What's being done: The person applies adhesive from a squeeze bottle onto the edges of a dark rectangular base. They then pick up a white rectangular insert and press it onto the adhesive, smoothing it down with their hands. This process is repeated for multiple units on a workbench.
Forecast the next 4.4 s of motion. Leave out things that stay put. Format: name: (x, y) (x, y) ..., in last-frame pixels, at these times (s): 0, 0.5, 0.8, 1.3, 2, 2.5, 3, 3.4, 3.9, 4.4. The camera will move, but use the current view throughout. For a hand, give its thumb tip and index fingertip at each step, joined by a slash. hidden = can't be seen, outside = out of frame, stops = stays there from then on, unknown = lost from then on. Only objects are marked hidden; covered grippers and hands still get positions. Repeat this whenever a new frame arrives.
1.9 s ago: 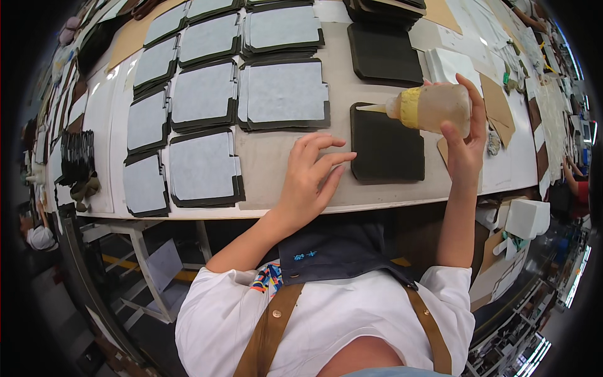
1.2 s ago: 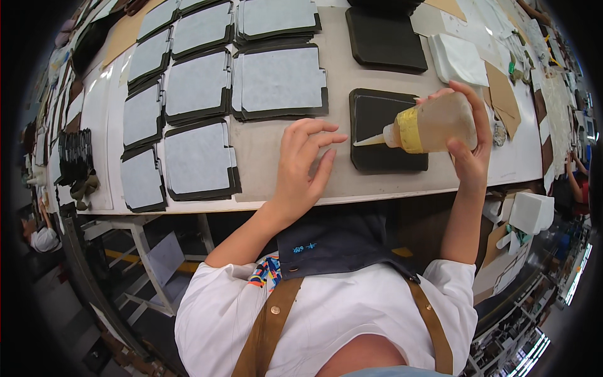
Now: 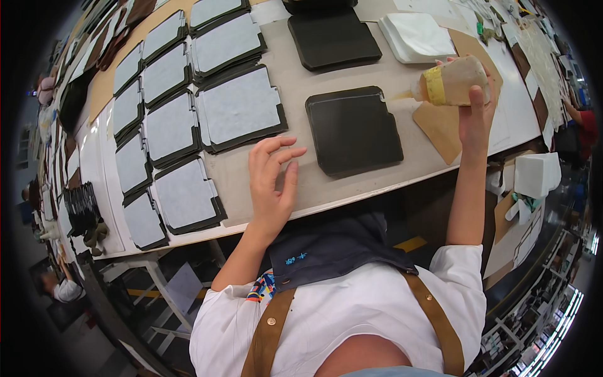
glue squeeze bottle: (450, 83) (455, 98) (460, 102) (463, 115) (473, 149) (457, 196) (432, 208) (389, 215) (474, 142) (483, 141)
right hand: (475, 87)/(469, 59) (480, 108)/(471, 66) (484, 112)/(475, 69) (486, 128)/(474, 78) (506, 159)/(485, 120) (459, 215)/(487, 189) (420, 232)/(474, 203) (371, 255)/(436, 206) (491, 157)/(492, 149) (414, 51)/(418, 52)

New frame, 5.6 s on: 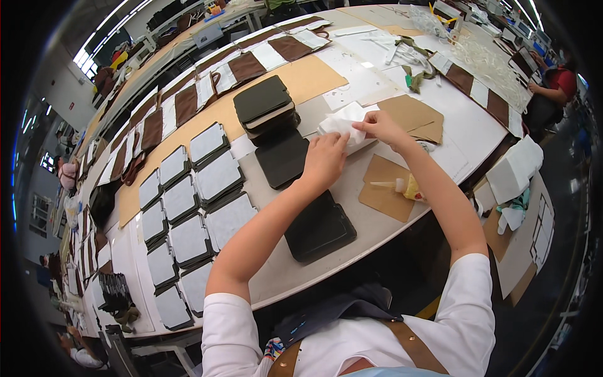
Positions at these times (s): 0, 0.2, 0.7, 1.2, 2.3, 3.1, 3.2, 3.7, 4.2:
white rectangular insert: (345, 121) (377, 102) (356, 131) (311, 225) (312, 222) (312, 223) (312, 223) (312, 223) (309, 227)
left hand: (344, 156)/(346, 134) (346, 157)/(348, 138) (345, 155)/(348, 140) (289, 218)/(305, 212) (301, 241)/(295, 225) (300, 242)/(296, 226) (300, 242)/(296, 226) (300, 243)/(295, 228) (291, 233)/(283, 211)
right hand: (351, 125)/(363, 131) (398, 89)/(397, 97) (353, 166)/(366, 163) (338, 210)/(341, 205) (335, 208)/(341, 206) (337, 209)/(334, 201) (337, 209)/(335, 202) (338, 209)/(335, 203) (331, 213)/(329, 184)

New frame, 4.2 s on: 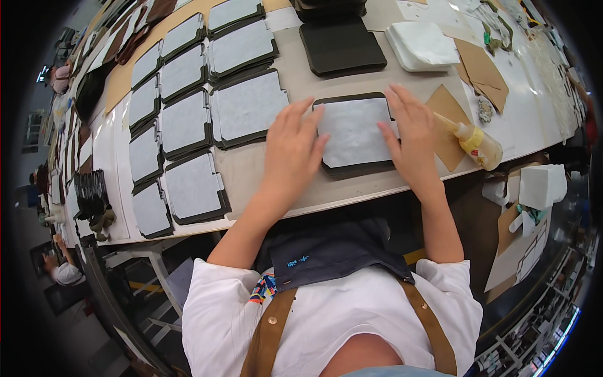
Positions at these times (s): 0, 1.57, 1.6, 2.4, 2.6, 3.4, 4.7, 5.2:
glue squeeze bottle: (479, 146) (479, 146) (479, 146) (479, 146) (479, 146) (473, 139) (464, 140) (450, 128)
dark rectangular base: (355, 131) (355, 131) (355, 131) (355, 131) (355, 131) (186, 70) (182, 73) (182, 73)
white rectangular insert: (355, 132) (355, 132) (355, 132) (355, 132) (355, 132) (185, 69) (181, 71) (181, 71)
left hand: (322, 135)/(322, 105) (306, 178)/(311, 168) (308, 179)/(312, 168) (328, 169)/(329, 151) (329, 164)/(324, 142) (162, 70)/(165, 72) (305, 133)/(315, 125) (299, 130)/(308, 122)
right hand: (378, 126)/(388, 92) (369, 169)/(373, 159) (369, 170)/(373, 160) (333, 107)/(325, 97) (333, 106)/(330, 100) (467, 129)/(470, 119) (469, 153)/(495, 129) (453, 136)/(480, 121)

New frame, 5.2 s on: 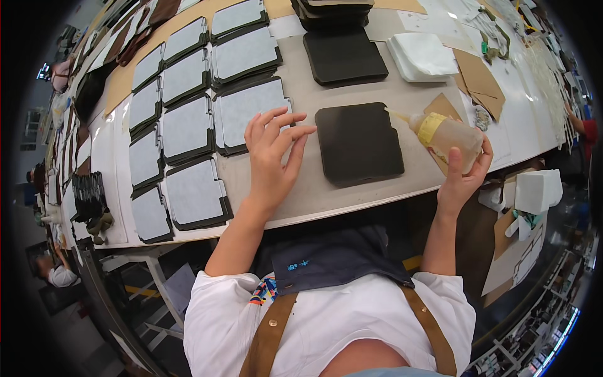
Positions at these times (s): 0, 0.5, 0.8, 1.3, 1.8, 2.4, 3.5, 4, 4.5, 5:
glue squeeze bottle: (449, 138) (433, 140) (411, 141) (367, 137) (366, 95) (369, 124) (449, 96) (452, 112) (458, 121) (458, 129)
left hand: (302, 138)/(311, 131) (298, 137)/(306, 130) (297, 137)/(306, 129) (295, 136)/(304, 128) (294, 134)/(301, 126) (293, 132)/(300, 124) stops
right hand: (452, 145)/(478, 131) (434, 147)/(466, 129) (407, 153)/(449, 125) (369, 153)/(416, 107) (398, 99)/(406, 52) (406, 125)/(402, 74) (468, 95)/(472, 72) (471, 113)/(471, 80) (476, 124)/(477, 88) (474, 133)/(474, 95)

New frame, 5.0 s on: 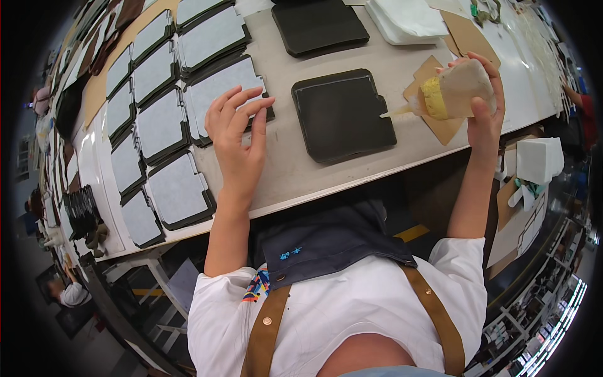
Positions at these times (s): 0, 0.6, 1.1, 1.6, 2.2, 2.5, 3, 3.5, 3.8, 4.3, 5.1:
glue squeeze bottle: (455, 92) (468, 131) (454, 181) (422, 189) (481, 135) (473, 123) stops
white rectangular insert: (408, 17) (408, 17) (408, 17) (408, 17) (408, 17) (408, 17) (397, 12) (385, 42) (337, 98) (360, 121) (343, 110)
right hand: (472, 98)/(469, 56) (494, 138)/(486, 94) (461, 204)/(489, 173) (411, 221)/(468, 178) (504, 164)/(494, 132) (488, 131)/(507, 133) (411, 17)/(415, 22) (380, 98)/(390, 93) (390, 103)/(410, 66) (389, 106)/(387, 108) (368, 95)/(376, 97)

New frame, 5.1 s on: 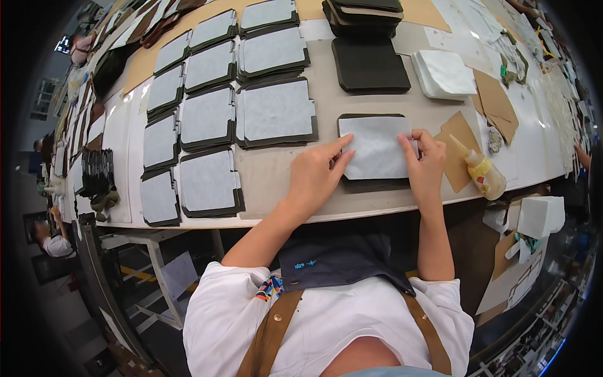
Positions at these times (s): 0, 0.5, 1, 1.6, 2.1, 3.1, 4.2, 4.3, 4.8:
dark rectangular base: (375, 151) (375, 151) (375, 151) (375, 151) (375, 151) (375, 151) (356, 173) stops
white rectangular insert: (376, 147) (374, 148) (372, 149) (372, 149) (372, 149) (372, 149) (355, 172) stops
left hand: (350, 156)/(350, 137) (349, 156)/(348, 139) (348, 156)/(347, 138) (362, 164)/(361, 124) (350, 211)/(363, 166) (327, 189)/(337, 176) (314, 163)/(311, 164) (321, 165)/(316, 167) (328, 166)/(321, 167)
right hand: (400, 138)/(406, 140) (403, 143)/(404, 132) (402, 144)/(404, 136) (373, 167)/(389, 121) (373, 217)/(389, 163) (384, 188)/(388, 182) (405, 184)/(408, 180) (409, 183)/(410, 180) (432, 177)/(432, 174)

